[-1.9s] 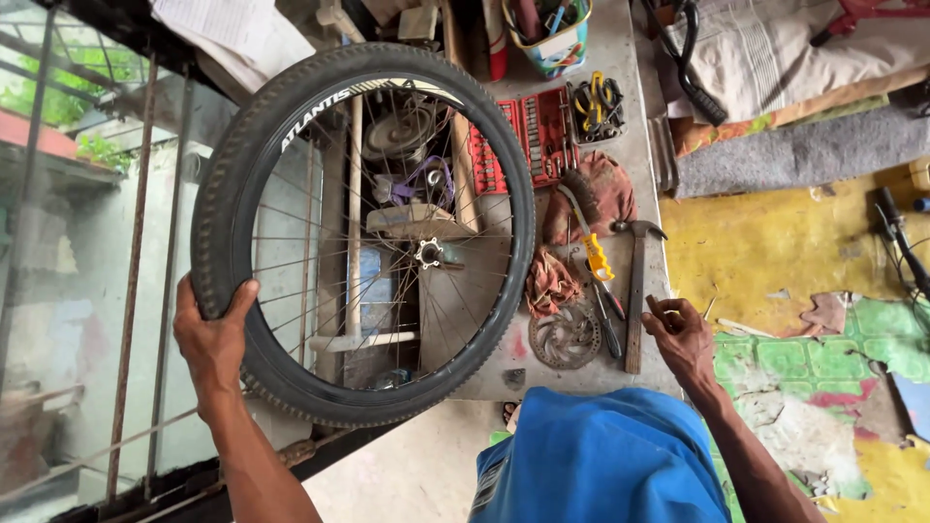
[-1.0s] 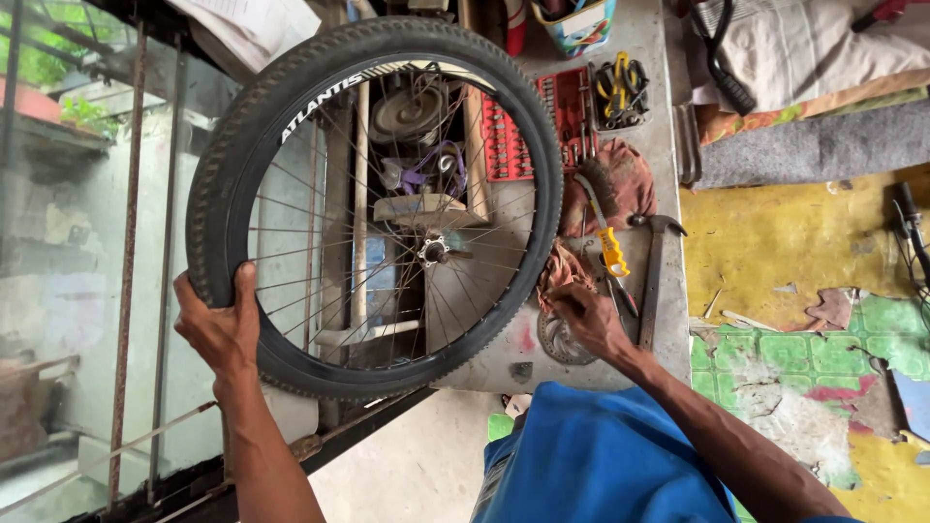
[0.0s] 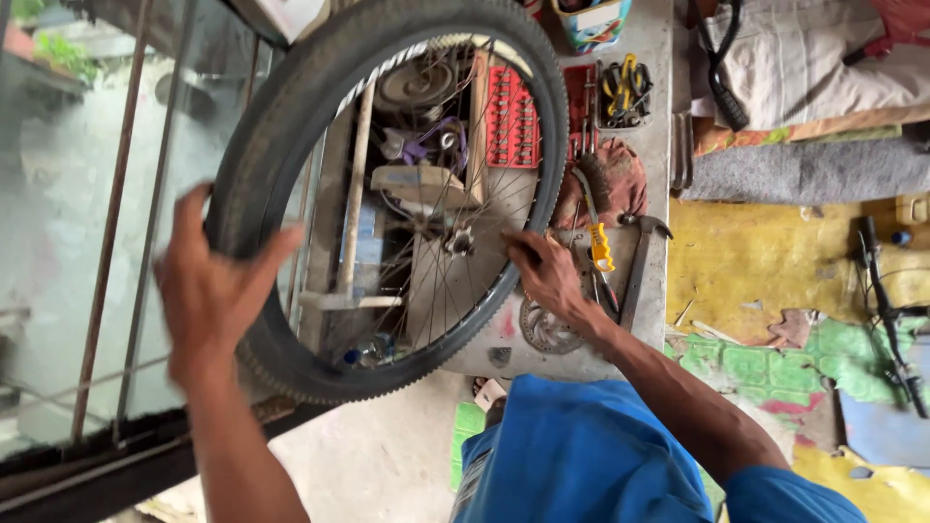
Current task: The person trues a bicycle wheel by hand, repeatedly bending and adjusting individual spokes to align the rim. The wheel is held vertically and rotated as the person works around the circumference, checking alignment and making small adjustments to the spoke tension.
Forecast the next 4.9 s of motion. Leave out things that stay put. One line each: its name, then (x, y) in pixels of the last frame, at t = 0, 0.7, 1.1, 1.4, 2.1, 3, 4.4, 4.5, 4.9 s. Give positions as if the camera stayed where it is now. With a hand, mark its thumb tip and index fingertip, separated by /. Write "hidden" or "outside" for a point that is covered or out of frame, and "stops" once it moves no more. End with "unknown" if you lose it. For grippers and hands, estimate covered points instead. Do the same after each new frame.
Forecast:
black Atlantis bicycle wheel: (407, 206) (420, 218) (423, 228) (421, 232) (425, 224) (370, 214) (340, 208) (359, 201) (386, 187)
small folded piece of sandpaper: (511, 240) (511, 204) (509, 216) (522, 218) (475, 199) (412, 196) (475, 245) (475, 224) (427, 191)
left hand: (290, 236)/(225, 202) (339, 225)/(263, 198) (378, 227)/(303, 193) (394, 234)/(318, 195) (380, 219)/(307, 176) (259, 184)/(195, 173) (274, 171)/(215, 153) (331, 179)/(296, 161) (384, 187)/(365, 200)
right hand: (515, 253)/(510, 239) (517, 215)/(503, 199) (511, 221)/(506, 210) (523, 228)/(519, 212) (481, 207)/(469, 189) (417, 198)/(405, 183) (466, 261)/(479, 237) (468, 239)/(481, 218) (425, 208)/(430, 189)

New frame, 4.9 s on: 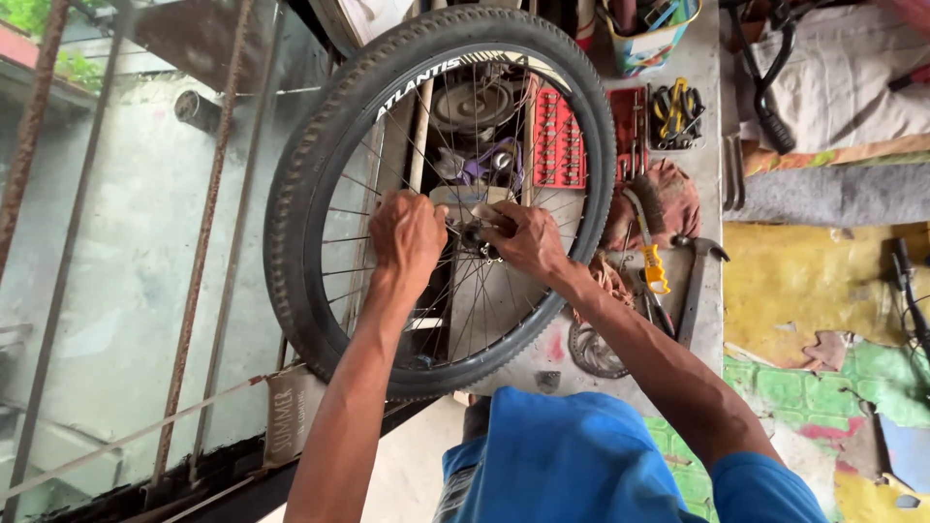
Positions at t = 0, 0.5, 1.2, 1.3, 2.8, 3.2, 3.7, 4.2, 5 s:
black Atlantis bicycle wheel: (448, 209) (447, 207) (466, 215) (469, 221) (468, 229) stops
small folded piece of sandpaper: (485, 214) (465, 225) (473, 242) (476, 247) (564, 284) (544, 248) (538, 219) (559, 193) (560, 193)
left hand: (443, 209)/(423, 222) (431, 218)/(425, 230) (448, 225)/(431, 232) (453, 227)/(435, 235) (456, 233)/(440, 254) (468, 236)/(433, 214) stops
right hand: (484, 231)/(488, 212) (466, 242)/(474, 230) (472, 253)/(483, 235) (476, 257)/(482, 244) (574, 286)/(573, 296) (550, 246)/(553, 253) (534, 211)/(546, 241) (547, 182)/(564, 207) (553, 180)/(565, 199)

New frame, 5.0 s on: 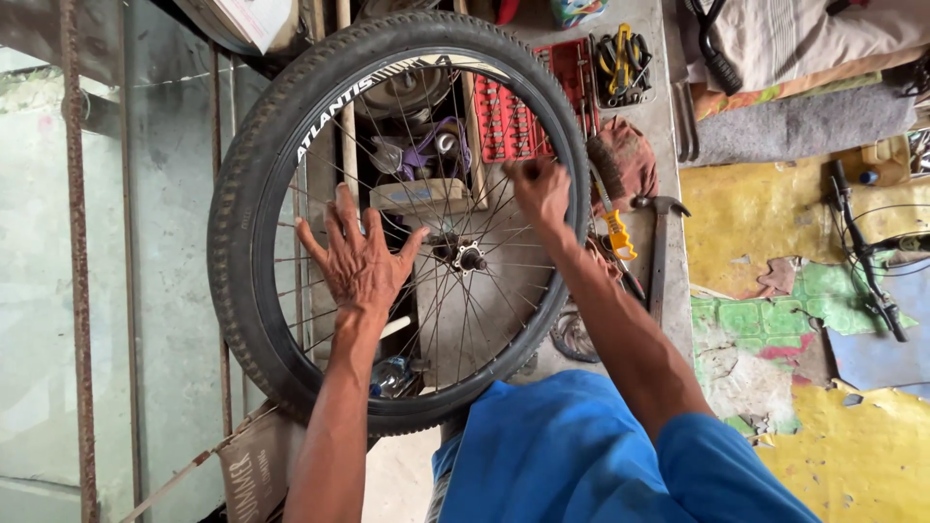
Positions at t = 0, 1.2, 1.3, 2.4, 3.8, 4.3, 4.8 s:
small folded piece of sandpaper: (511, 169) (518, 220) (525, 237) (528, 239) (507, 236) (490, 261) (486, 263)
right hand: (502, 156)/(517, 174) (513, 216)/(520, 233) (522, 229)/(525, 250) (518, 235)/(520, 253) (503, 231)/(507, 252) (487, 263)/(501, 279) (483, 264)/(500, 277)

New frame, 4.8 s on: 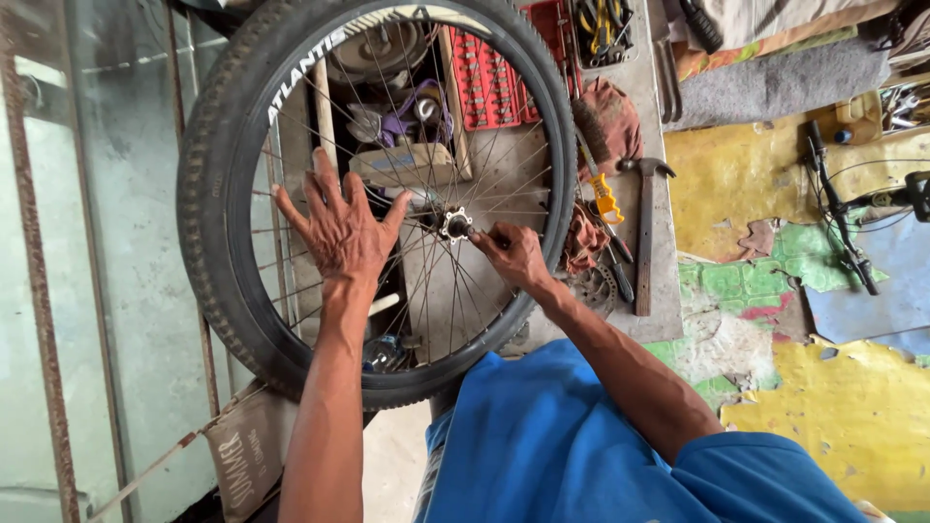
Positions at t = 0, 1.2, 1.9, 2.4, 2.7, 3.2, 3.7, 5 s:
small folded piece of sandpaper: (474, 232) (493, 237) (478, 227) (482, 236) (478, 232) (472, 228) (479, 231) (469, 238)
left hand: (408, 197)/(347, 177) (406, 193)/(346, 173) (418, 181)/(358, 154) stops
right hand: (470, 234)/(489, 246) (500, 242)/(493, 234) (474, 236)/(475, 220) (476, 242)/(473, 220) (471, 241)/(472, 223) (469, 240)/(471, 228) (474, 243)/(473, 227) (470, 255)/(464, 219)

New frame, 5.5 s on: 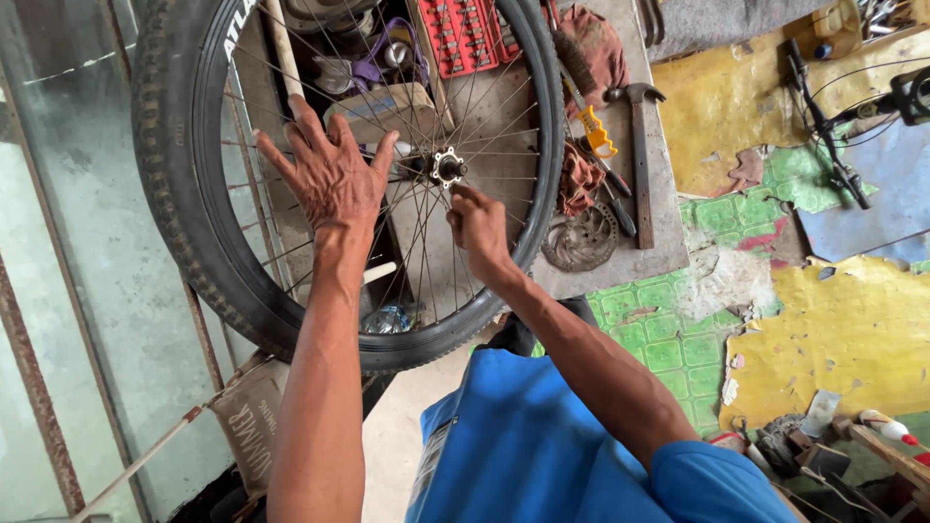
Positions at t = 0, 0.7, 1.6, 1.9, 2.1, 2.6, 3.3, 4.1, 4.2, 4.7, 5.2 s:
small folded piece of sandpaper: (455, 189) (456, 194) (449, 198) (449, 200) (445, 192) (453, 218) (436, 197) (437, 219) (433, 239) (428, 200) (419, 202)
right hand: (456, 206)/(451, 189) (449, 214)/(454, 196) (472, 214)/(439, 187) (468, 210)/(438, 183) (470, 212)/(439, 188) (485, 230)/(448, 207) (444, 222)/(437, 189) (437, 249)/(433, 217) (442, 256)/(435, 225) (440, 230)/(433, 199) (432, 227)/(415, 205)

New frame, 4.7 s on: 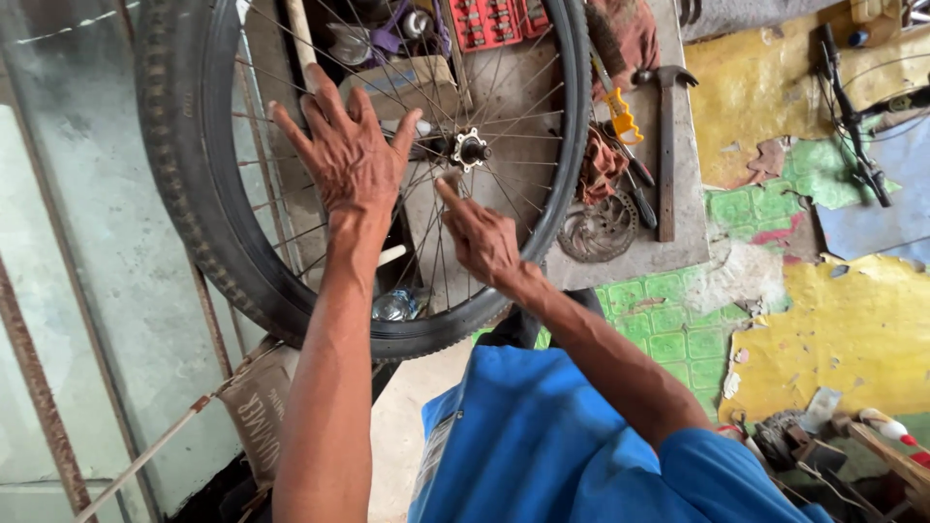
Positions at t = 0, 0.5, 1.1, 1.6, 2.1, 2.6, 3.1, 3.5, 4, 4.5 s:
small folded piece of sandpaper: (446, 182) (435, 184) (425, 160) (412, 173) (420, 123) (432, 124) (427, 141) (429, 155) (418, 174) (435, 165)
left hand: (415, 112)/(349, 86) (418, 107)/(350, 86) (412, 102)/(350, 83) (400, 96)/(350, 85) (393, 130)/(353, 81) (402, 133)/(366, 82) (408, 134)/(376, 85) (406, 138)/(372, 91) (399, 147)/(368, 99) (394, 149)/(360, 103)
right hand: (456, 214)/(451, 180) (448, 211)/(431, 186) (427, 191)/(422, 159) (413, 207)/(408, 172) (423, 145)/(420, 111) (430, 145)/(426, 116) (456, 158)/(415, 148) (457, 164)/(423, 162) (448, 198)/(418, 177) (453, 175)/(438, 163)

